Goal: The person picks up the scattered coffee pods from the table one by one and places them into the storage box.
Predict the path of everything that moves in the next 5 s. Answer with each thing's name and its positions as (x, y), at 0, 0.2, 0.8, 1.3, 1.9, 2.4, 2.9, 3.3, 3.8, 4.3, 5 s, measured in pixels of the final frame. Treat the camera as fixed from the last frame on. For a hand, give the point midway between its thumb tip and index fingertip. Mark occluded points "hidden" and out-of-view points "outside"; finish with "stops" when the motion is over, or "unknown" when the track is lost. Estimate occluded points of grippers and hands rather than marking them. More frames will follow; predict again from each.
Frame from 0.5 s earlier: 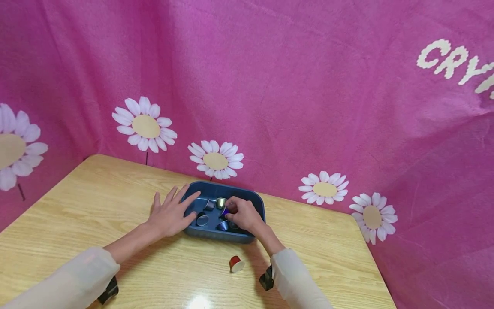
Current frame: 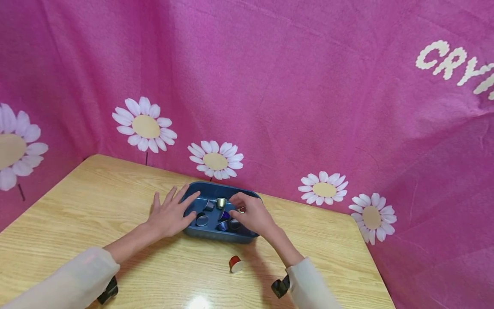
red coffee pod: (235, 264) (235, 264) (235, 264) (235, 264) (234, 266) (234, 265) (233, 266) (234, 255) (245, 225) (249, 218) (247, 218)
right hand: (234, 206) (238, 212) (243, 243) (238, 260) (235, 264) (236, 261) (236, 261) (237, 251) (248, 223) (252, 215) (250, 215)

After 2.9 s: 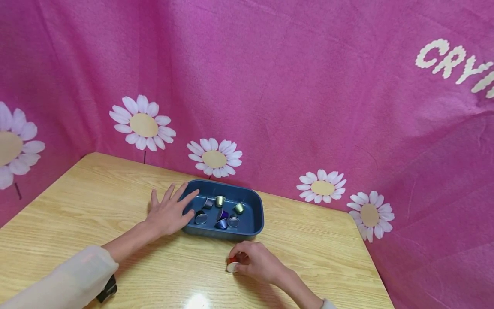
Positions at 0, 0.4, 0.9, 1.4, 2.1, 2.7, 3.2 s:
red coffee pod: (232, 264) (233, 253) (244, 224) (248, 217) stops
right hand: (235, 259) (236, 249) (247, 221) (251, 213) stops

